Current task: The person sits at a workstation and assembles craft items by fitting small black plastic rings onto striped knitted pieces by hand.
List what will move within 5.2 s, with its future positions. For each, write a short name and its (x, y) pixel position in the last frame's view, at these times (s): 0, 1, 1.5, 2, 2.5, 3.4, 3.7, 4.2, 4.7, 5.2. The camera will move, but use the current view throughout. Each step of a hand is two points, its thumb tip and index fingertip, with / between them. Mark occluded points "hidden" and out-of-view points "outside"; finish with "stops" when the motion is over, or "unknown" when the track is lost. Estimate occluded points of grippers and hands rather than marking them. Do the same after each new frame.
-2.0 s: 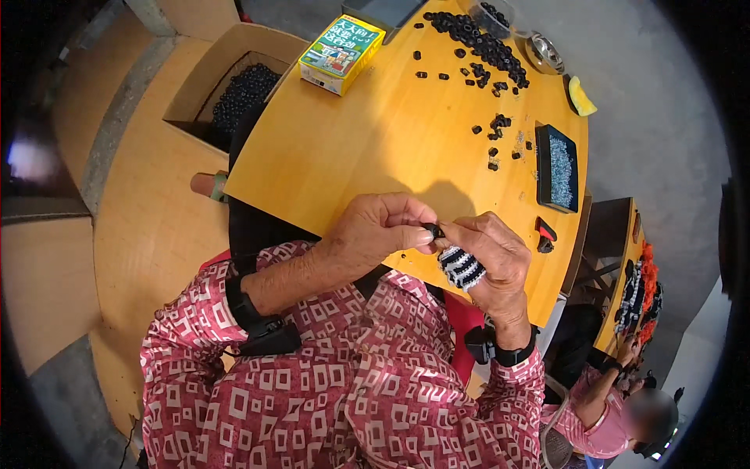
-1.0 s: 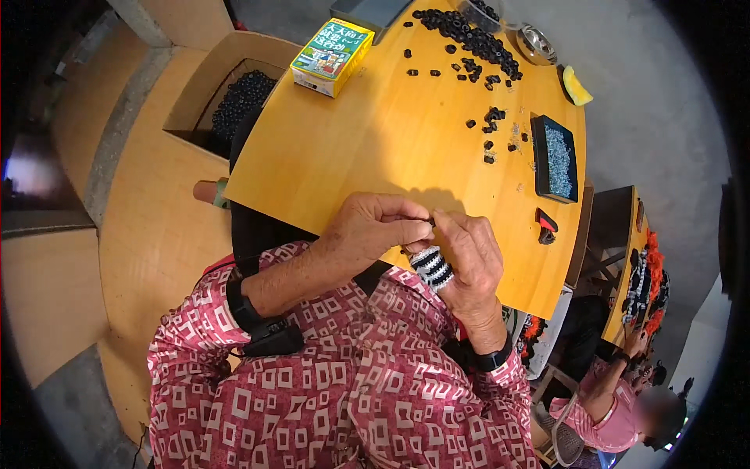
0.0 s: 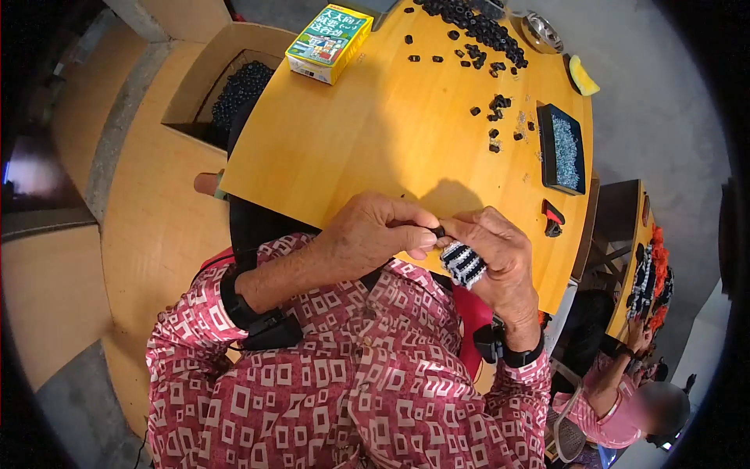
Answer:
black plastic ring shell: (437, 232) (438, 227) (436, 231) (442, 226) (426, 225) (422, 222) (422, 219) (435, 221) stops
small black plastic insert: (518, 136) (518, 136) (518, 136) (518, 136) (518, 136) (516, 140) (513, 139) (477, 214) (447, 223) (448, 224)
left hand: (426, 233)/(433, 230) (427, 228)/(436, 208) (420, 240)/(422, 239) (432, 232)/(434, 233) (412, 226)/(423, 222) (411, 223)/(421, 217) (413, 221)/(423, 215) (424, 227)/(436, 216) stops
right hand: (447, 257)/(446, 220) (448, 246)/(451, 216) (447, 250)/(454, 219) (449, 245)/(458, 226) (437, 255)/(443, 230) (530, 158)/(524, 134) (518, 152)/(515, 133) (471, 228)/(481, 206) (444, 241)/(454, 216) (444, 241)/(456, 216)

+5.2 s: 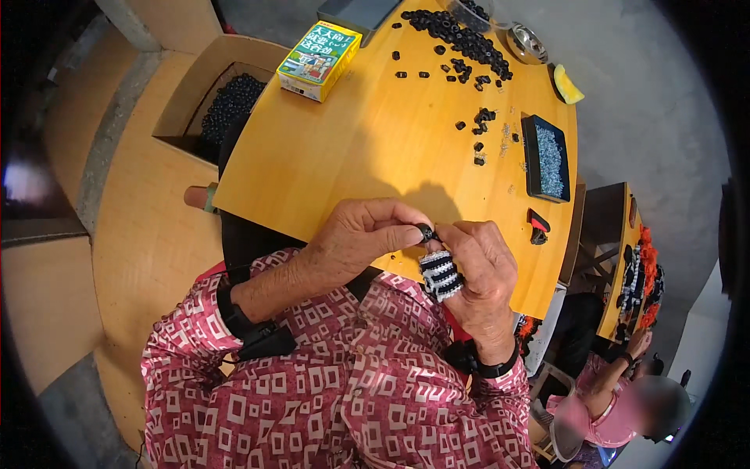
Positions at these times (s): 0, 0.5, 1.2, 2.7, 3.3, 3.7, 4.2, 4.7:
right hand: (432, 253)/(443, 228) (435, 243)/(444, 226) (436, 245)/(449, 230) (428, 264)/(434, 232) (433, 262)/(442, 236) (434, 258)/(442, 235) (428, 263)/(433, 233) (416, 253)/(429, 225)

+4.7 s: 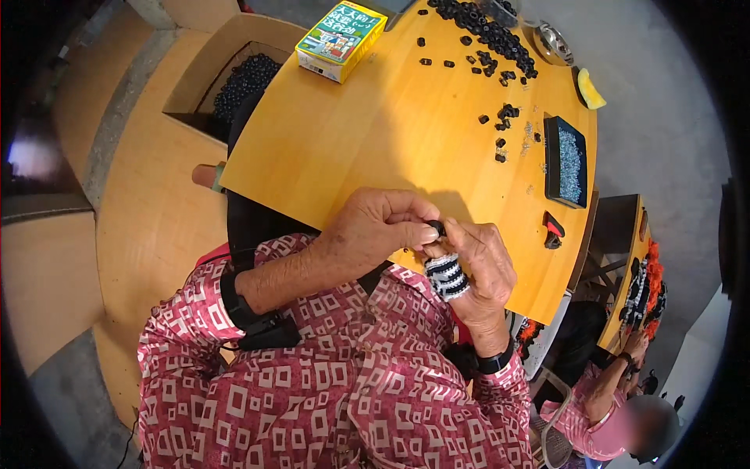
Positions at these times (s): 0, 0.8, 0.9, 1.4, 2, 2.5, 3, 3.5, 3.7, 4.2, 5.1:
black plastic ring shell: (435, 227) (438, 225) (440, 225) (441, 232) (440, 227) (439, 222) (356, 158) (255, 103) hidden hidden hidden
left hand: (425, 234)/(434, 222) (428, 234)/(436, 232) (431, 234)/(438, 232) (431, 227)/(440, 226) (424, 230)/(426, 231) (427, 226)/(428, 226) (348, 166)/(362, 160) (238, 100)/(252, 88) (201, 67)/(208, 58) (378, 93)/(385, 75) (422, 153)/(432, 139)
right hand: (431, 248)/(447, 220) (426, 244)/(448, 212) (441, 239)/(460, 209) (445, 244)/(455, 214) (426, 243)/(438, 215) (429, 243)/(448, 208) (430, 216)/(441, 186) (429, 221)/(431, 200) (426, 219)/(427, 198) (422, 220)/(425, 201) (520, 72)/(510, 54)

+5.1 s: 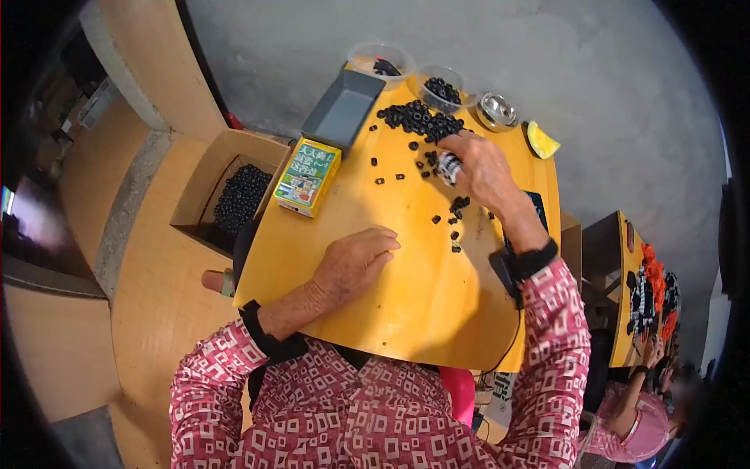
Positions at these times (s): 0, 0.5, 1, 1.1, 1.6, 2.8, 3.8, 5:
black plastic ring shell: (414, 145) (409, 162) (387, 275) (385, 278) (375, 290) (366, 292) (382, 308) (371, 301)
small black plastic insert: (400, 177) (400, 177) (400, 177) (400, 177) (400, 177) (400, 177) (400, 177) (383, 179)
left hand: (386, 256)/(393, 244) (381, 242)/(384, 230) (382, 274)/(385, 264) (385, 287)/(388, 277) (373, 292)/(380, 283) (358, 291)/(372, 281) (379, 311)/(387, 299) (369, 302)/(377, 293)
right hand: (459, 162)/(448, 147) (420, 173)/(412, 155) (395, 293)/(393, 269) (398, 300)/(393, 282) (426, 245)/(423, 222) (405, 291)/(406, 279) (398, 320)/(402, 302) (399, 187)/(390, 172)

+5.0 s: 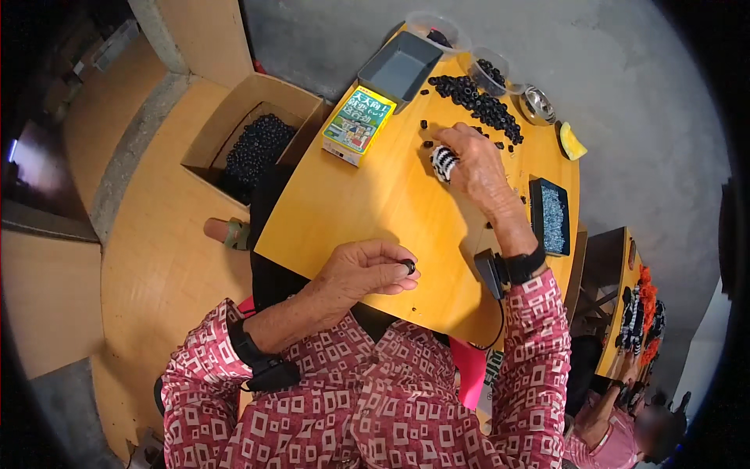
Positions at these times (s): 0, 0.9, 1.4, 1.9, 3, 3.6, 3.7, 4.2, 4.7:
black plastic ring shell: (408, 266) (411, 262) (413, 260) (415, 262) (425, 277) (421, 271) (420, 271) (423, 279) (426, 286)
small black plastic insert: (428, 144) (425, 221) (421, 274) (424, 277) (434, 283) (428, 277) (426, 276) hidden hidden
left hand: (404, 267)/(410, 260) (406, 256)/(407, 245) (413, 272)/(415, 255) (415, 273)/(417, 258) (419, 280)/(425, 273) (415, 280)/(420, 267) (416, 279)/(420, 269) (421, 275)/(428, 274) (418, 280)/(428, 283)
right hand: (443, 155)/(437, 138) (420, 284)/(410, 249) (424, 291)/(430, 269) (422, 288)/(433, 271) (437, 298)/(442, 276) (438, 294)/(437, 267) (435, 295)/(433, 267) (420, 290)/(432, 263) (430, 305)/(430, 279)

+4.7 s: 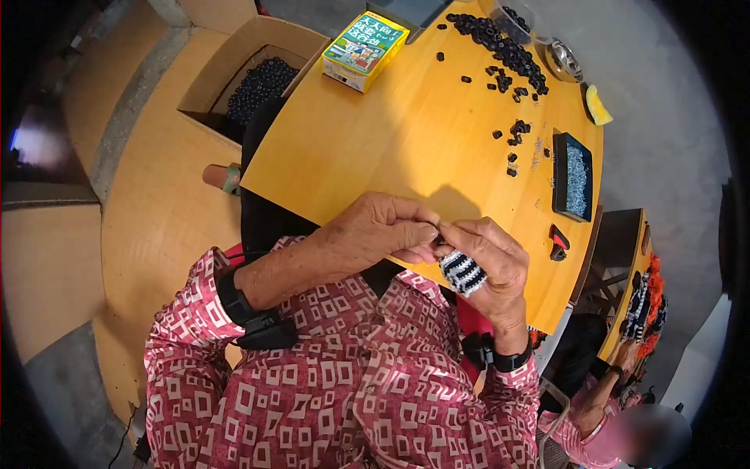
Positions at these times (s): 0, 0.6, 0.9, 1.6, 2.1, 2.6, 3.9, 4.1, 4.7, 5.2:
black plastic ring shell: (438, 237) (440, 250) (445, 249) (449, 245) (449, 245) (446, 243) (440, 240) (437, 241) (440, 234) (362, 158)
small black plastic insert: hidden (444, 256) (454, 257) (465, 249) (461, 247) (452, 244) (445, 240) (442, 241) hidden hidden
left hand: (431, 229)/(441, 234) (436, 251)/(443, 248) (438, 252)/(445, 248) (439, 251)/(450, 239) (440, 251)/(451, 240) (436, 249)/(444, 240) (427, 250)/(431, 243) (426, 249)/(426, 244) (431, 242)/(434, 235) (358, 171)/(367, 161)
right hand: (442, 259)/(444, 228) (446, 271)/(448, 240) (448, 271)/(459, 251) (459, 258)/(471, 243) (455, 258)/(467, 239) (445, 263)/(460, 233) (455, 260)/(460, 228) (451, 263)/(453, 234) (449, 253)/(455, 251) (436, 239)/(444, 224)

